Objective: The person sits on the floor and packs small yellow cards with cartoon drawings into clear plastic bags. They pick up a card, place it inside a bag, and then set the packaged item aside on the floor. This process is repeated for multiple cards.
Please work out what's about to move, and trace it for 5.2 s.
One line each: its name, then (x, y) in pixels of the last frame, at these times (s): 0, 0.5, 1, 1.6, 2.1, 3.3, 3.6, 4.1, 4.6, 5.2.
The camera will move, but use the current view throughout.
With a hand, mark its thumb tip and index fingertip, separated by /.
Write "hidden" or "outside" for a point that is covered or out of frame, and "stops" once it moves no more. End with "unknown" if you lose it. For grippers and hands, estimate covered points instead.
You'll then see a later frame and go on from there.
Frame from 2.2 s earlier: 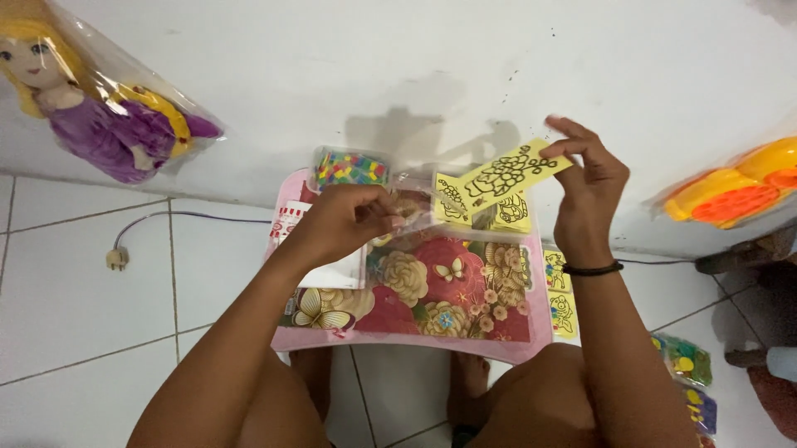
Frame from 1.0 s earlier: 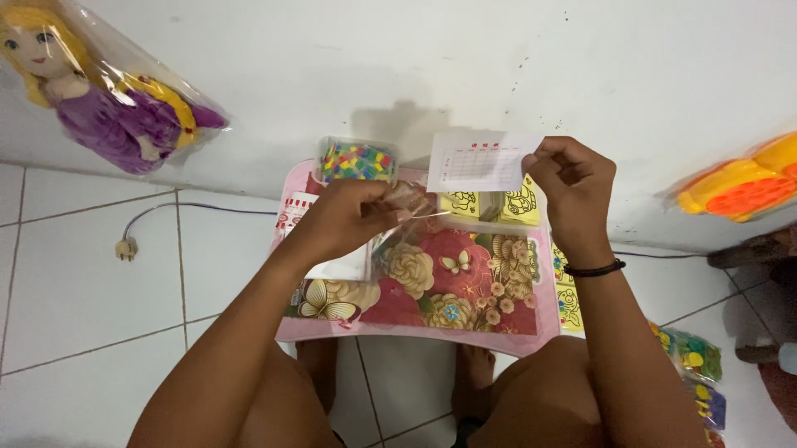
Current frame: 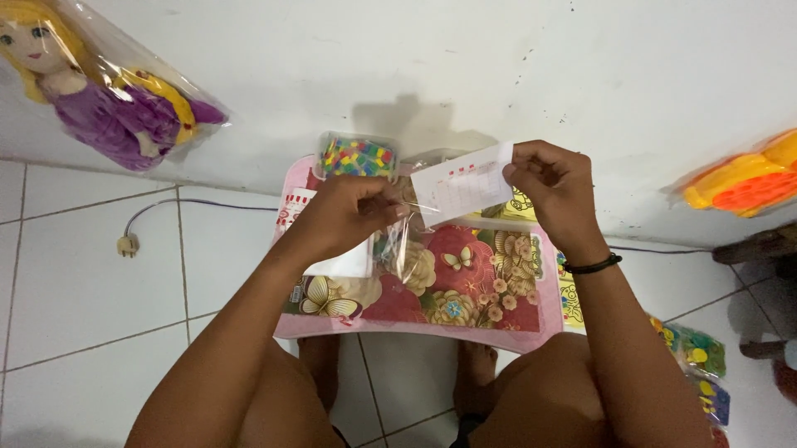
yellow card with flower drawing: (463, 184) (451, 192) (452, 182) (452, 196) (438, 212) (430, 218) (430, 213) (430, 211) (432, 207) (423, 211)
clear plastic bag: (408, 224) (418, 216) (438, 196) (447, 193) (445, 200) (444, 208) (445, 203) (445, 199) (447, 196) (441, 198)
left hand: (395, 212)/(401, 213) (436, 241)/(427, 216) (431, 225)/(443, 210) (432, 216)/(424, 160) (420, 216)/(419, 214) (431, 217)/(431, 194) (430, 224)/(439, 182) (433, 238)/(441, 189) (426, 236)/(434, 188) (422, 239)/(435, 188)
right hand: (507, 169)/(502, 160) (488, 168)/(480, 152) (510, 167)/(494, 157) (469, 189)/(487, 166) (476, 179)/(477, 164) (451, 206)/(462, 212) (459, 201)/(472, 207) (455, 190)/(467, 196) (464, 175)/(462, 190) (455, 192)/(451, 203)

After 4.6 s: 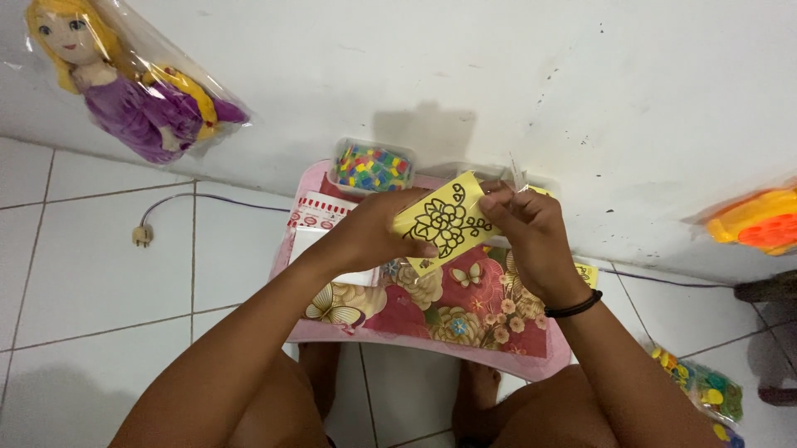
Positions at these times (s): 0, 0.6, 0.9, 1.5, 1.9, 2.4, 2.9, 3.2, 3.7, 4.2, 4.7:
yellow card with flower drawing: (445, 224) (435, 228) (433, 233) (426, 229) (420, 232) (381, 211) (360, 196) (337, 185) (311, 190) (316, 195) (330, 200)
clear plastic bag: (461, 214) (454, 215) (453, 220) (447, 218) (441, 220) (405, 202) (379, 180) (352, 167) (326, 171) (330, 176) (347, 182)
left hand: (436, 254)/(448, 205) (432, 256)/(449, 205) (428, 261)/(442, 205) (423, 239)/(431, 221) (421, 235)/(429, 217) (375, 213)/(382, 198) (358, 193)/(355, 194) (332, 186)/(328, 186) (307, 188)/(306, 186) (308, 193)/(310, 193) (320, 197)/(324, 195)
right hand: (480, 194)/(476, 210) (469, 211)/(464, 222) (483, 201)/(479, 212) (487, 193)/(466, 199) (479, 196)/(459, 206) (497, 187)/(489, 198) (455, 222)/(455, 219) (436, 237)/(433, 206) (385, 208)/(385, 187) (374, 208)/(390, 208) (406, 185)/(410, 173)

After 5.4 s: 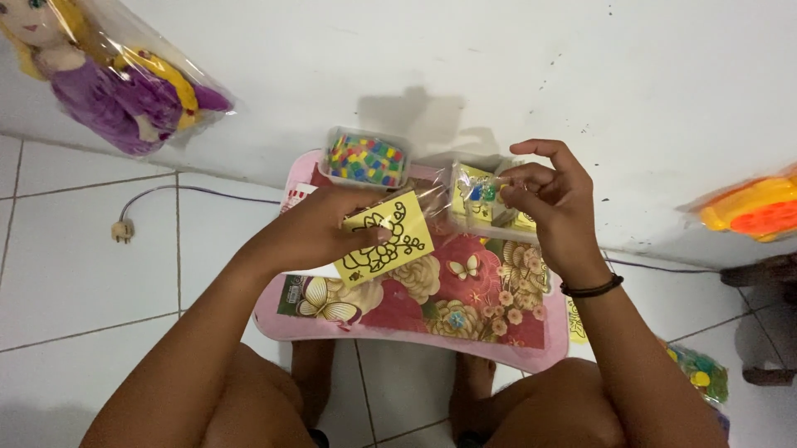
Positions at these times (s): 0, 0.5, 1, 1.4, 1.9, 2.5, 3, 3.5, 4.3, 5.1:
yellow card with flower drawing: (382, 236) (405, 256) (418, 258) (414, 257) (421, 258) (418, 259) (413, 259) (403, 244) (384, 206) (383, 214)
clear plastic bag: (410, 224) (432, 248) (442, 248) (439, 249) (448, 253) (443, 253) (437, 254) (426, 232) (405, 191) (404, 201)
small strip of red, yellow, green and blue pieces: (487, 192) (486, 228) (446, 240) (435, 247) (425, 243) (414, 241) (407, 239) (394, 231) (366, 201) (369, 207)
left hand: (387, 238)/(405, 206) (403, 251)/(421, 220) (417, 249)/(434, 217) (413, 247)/(431, 214) (416, 256)/(435, 218) (420, 254)/(435, 221) (417, 257)/(435, 220) (404, 241)/(421, 218) (377, 208)/(386, 194) (376, 218)/(389, 199)
right hand: (505, 193)/(515, 150) (506, 219)/(503, 177) (471, 228)/(471, 183) (442, 244)/(433, 215) (466, 257)/(441, 233) (414, 240)/(418, 232) (408, 251)/(413, 236) (467, 192)/(468, 187) (438, 219)/(433, 203) (431, 208)/(434, 200)

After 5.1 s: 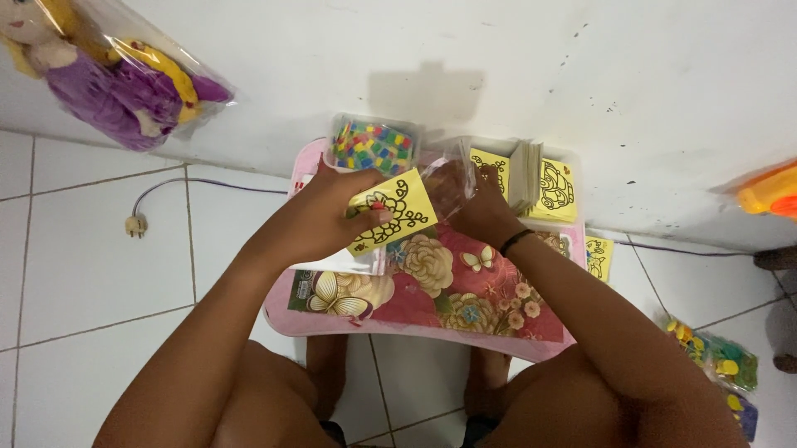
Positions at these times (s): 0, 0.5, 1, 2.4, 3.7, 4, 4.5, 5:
yellow card with flower drawing: (390, 212) (395, 215) (403, 231) (419, 263) (417, 248) stops
clear plastic bag: (412, 198) (418, 202) (432, 219) (449, 249) (446, 242) (447, 243) (438, 241) (438, 245)
small strip of red, yellow, green and blue pieces: (374, 205) (379, 209) (387, 221) (405, 250) (400, 245) stops
left hand: (382, 217)/(396, 195) (389, 224)/(400, 203) (398, 233)/(415, 209) (419, 270)/(442, 228) (422, 267)/(435, 219) (415, 271)/(438, 215) (415, 268)/(439, 211) (406, 265)/(433, 206)
right hand: (442, 198)/(445, 189) (478, 171)/(477, 164) (541, 173)/(540, 180) (486, 249)/(472, 235) (474, 249)/(465, 244) (474, 253)/(453, 243) (447, 255)/(452, 244) (448, 256)/(453, 251)

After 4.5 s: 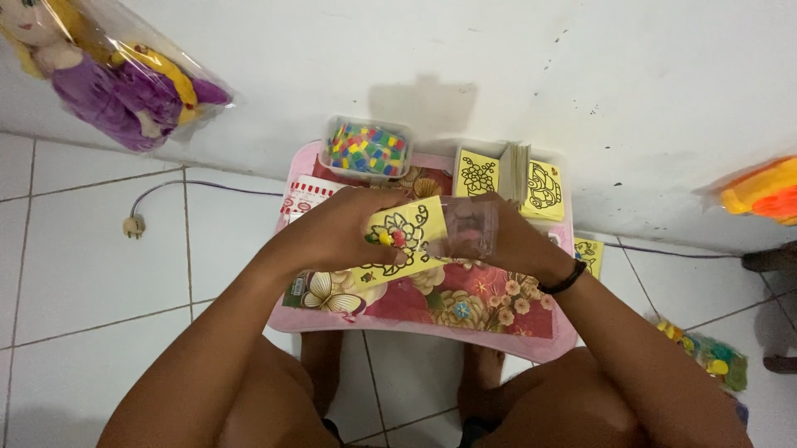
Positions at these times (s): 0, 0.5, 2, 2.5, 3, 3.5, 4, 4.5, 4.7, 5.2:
yellow card with flower drawing: (398, 240) (399, 244) (399, 194) (440, 219) (439, 240) (433, 237) (442, 229) (437, 236) (434, 236) (431, 228)
clear plastic bag: (423, 235) (424, 239) (416, 173) (445, 198) (442, 218) (436, 214) (446, 206) (441, 214) (438, 212) (433, 208)
small strip of red, yellow, green and blue pieces: (384, 238) (386, 240) (379, 198) (428, 236) (430, 257) (423, 252) (433, 245) (428, 253) (424, 255) (422, 245)
left hand: (400, 259)/(424, 206) (392, 256)/(419, 201) (403, 207)/(405, 161) (410, 202)/(419, 177) (407, 198)/(411, 178) (400, 191)/(406, 187) (408, 204)/(411, 133) (409, 200)/(409, 134) (399, 187)/(394, 122) (401, 185)/(412, 177)
right hand: (433, 249)/(438, 240) (434, 251)/(439, 246) (465, 201)/(448, 191) (477, 191)/(476, 200) (471, 205)/(473, 216) (472, 202)/(463, 212) (479, 192)/(474, 206) (473, 198)/(471, 209) (485, 193)/(478, 208) (464, 208)/(461, 166)

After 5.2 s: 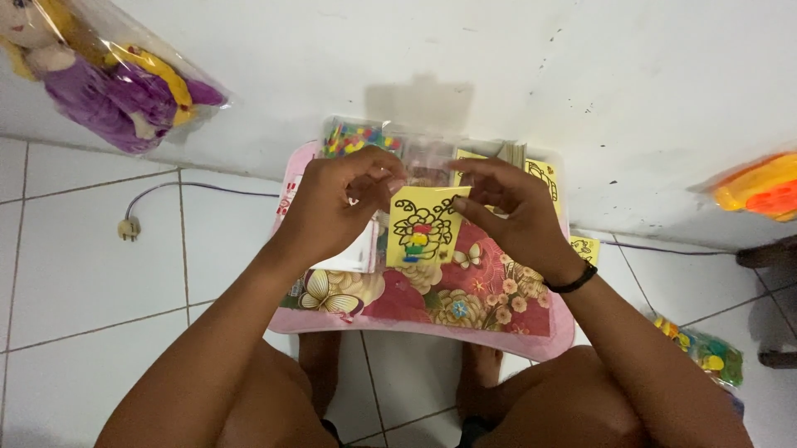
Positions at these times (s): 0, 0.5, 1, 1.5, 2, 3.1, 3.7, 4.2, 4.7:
yellow card with flower drawing: (426, 225) (429, 203) (435, 216) (433, 212) (445, 195) (434, 182) (458, 180) (477, 190) (544, 183)
clear plastic bag: (428, 205) (429, 198) (434, 215) (430, 212) (441, 195) (430, 183) (455, 181) (474, 190) (541, 183)
small strip of red, yellow, green and blue pieces: (417, 243) (423, 237) (428, 232) (426, 232) (437, 217) (430, 204) (455, 201) (471, 210) (537, 195)
left hand: (396, 183)/(407, 174) (396, 196)/(409, 182) (397, 188)/(398, 187) (387, 176)/(391, 180) (406, 199)/(407, 194) (397, 189)/(392, 192) (421, 191)/(418, 196) (437, 192)/(440, 196) (476, 208)/(474, 203)
right hand: (459, 205)/(456, 163) (457, 201)/(456, 187) (467, 192)/(470, 186) (469, 184)/(464, 198) (481, 180)/(480, 192) (467, 192)/(466, 195) (491, 187)/(491, 185) (510, 203)/(515, 179) (572, 198)/(577, 188)

